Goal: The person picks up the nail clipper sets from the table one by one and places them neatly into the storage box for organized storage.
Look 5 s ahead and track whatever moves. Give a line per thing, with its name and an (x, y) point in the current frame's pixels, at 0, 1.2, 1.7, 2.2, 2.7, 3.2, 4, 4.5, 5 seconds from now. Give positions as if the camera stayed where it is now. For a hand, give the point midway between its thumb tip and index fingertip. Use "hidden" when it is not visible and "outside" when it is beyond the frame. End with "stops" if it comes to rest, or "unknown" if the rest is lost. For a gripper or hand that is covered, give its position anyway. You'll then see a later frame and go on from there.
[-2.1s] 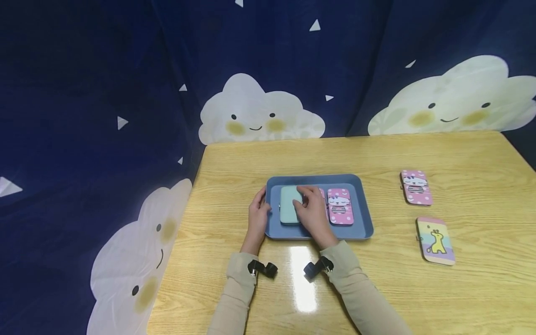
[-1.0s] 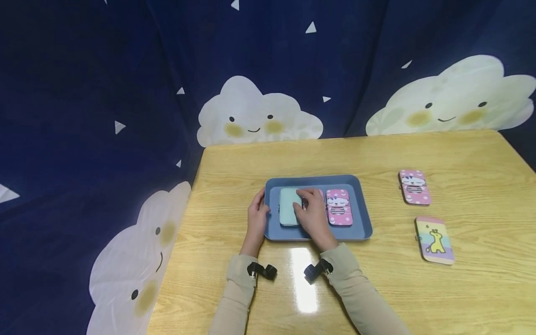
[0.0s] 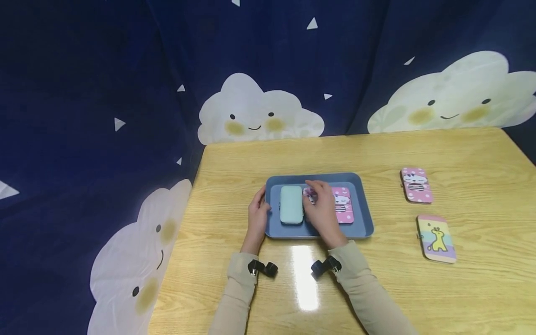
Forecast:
right hand: (307, 188) (340, 189) (358, 190) (374, 192) (383, 195) (396, 198) (416, 208) (427, 215) (433, 221)

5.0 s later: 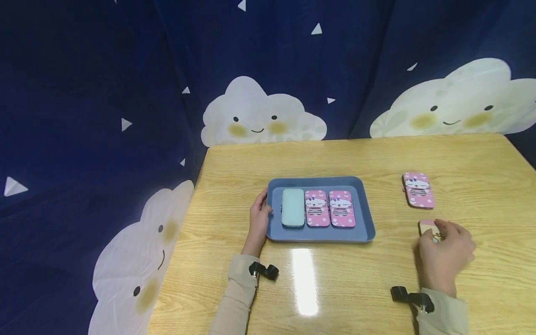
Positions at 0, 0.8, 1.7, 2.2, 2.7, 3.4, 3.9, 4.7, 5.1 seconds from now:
pastel giraffe nail clipper case: (438, 243) (436, 242) (429, 238) (428, 233) (417, 224) (401, 211) (389, 206) (364, 203) (353, 203)
left hand: (271, 198) (272, 199) (271, 198) (271, 198) (271, 198) (272, 198) (274, 200) (280, 206) (281, 209)
right hand: (435, 226) (440, 227) (436, 220) (434, 215) (424, 204) (406, 193) (394, 188) (367, 185) (355, 186)

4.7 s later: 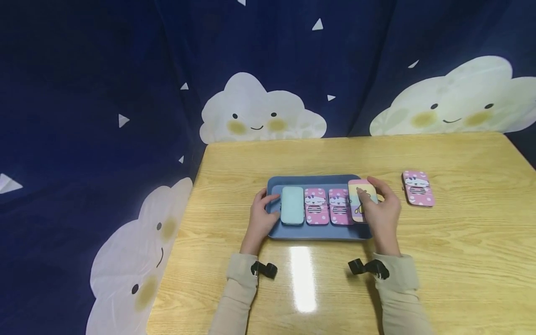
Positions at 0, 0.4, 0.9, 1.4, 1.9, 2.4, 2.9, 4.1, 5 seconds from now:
pastel giraffe nail clipper case: (363, 201) (353, 201) (336, 200) (322, 203) stops
right hand: (366, 183) (355, 184) (339, 184) (324, 187) (322, 187) (320, 188) stops

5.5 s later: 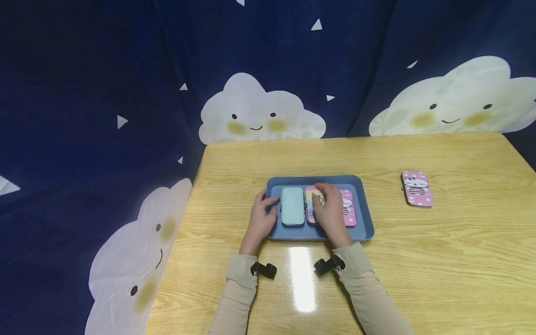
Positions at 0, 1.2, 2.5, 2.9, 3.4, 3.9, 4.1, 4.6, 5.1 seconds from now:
left hand: (279, 202) (269, 191) stops
right hand: (317, 190) (328, 187) (364, 182) (376, 181) (388, 183) (400, 183) (403, 182) (419, 179) (421, 181)

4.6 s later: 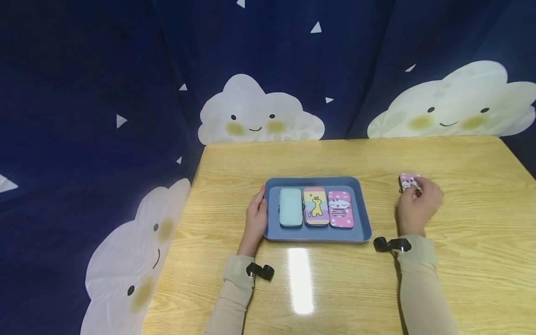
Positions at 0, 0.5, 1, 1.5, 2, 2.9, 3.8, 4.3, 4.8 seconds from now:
pink cartoon nail clipper case: (415, 190) (414, 191) (414, 191) (413, 191) (410, 192) (406, 194) (393, 195) (382, 196) (370, 196)
right hand: (416, 182) (419, 183) (418, 183) (419, 182) (421, 182) (415, 185) (401, 185) (388, 185) (375, 186)

